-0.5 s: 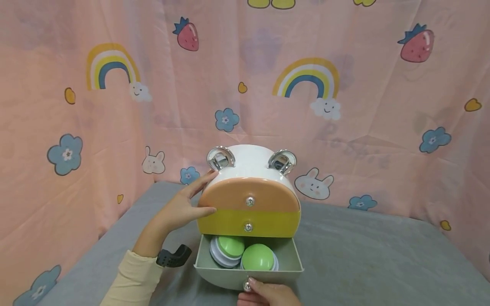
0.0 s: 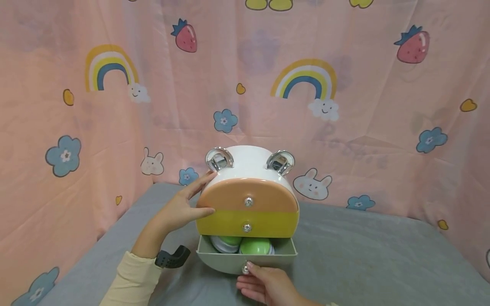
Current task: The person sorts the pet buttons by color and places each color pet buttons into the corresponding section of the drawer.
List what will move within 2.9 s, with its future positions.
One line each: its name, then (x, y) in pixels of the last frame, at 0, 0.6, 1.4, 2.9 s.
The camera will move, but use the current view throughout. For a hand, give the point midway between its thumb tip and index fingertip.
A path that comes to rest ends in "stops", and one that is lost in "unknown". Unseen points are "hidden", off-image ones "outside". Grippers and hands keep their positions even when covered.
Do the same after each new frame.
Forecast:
gray-green plastic drawer: (247, 259) (246, 251) (246, 248) (245, 246)
right hand: (250, 267) (249, 257) (248, 251) (267, 248)

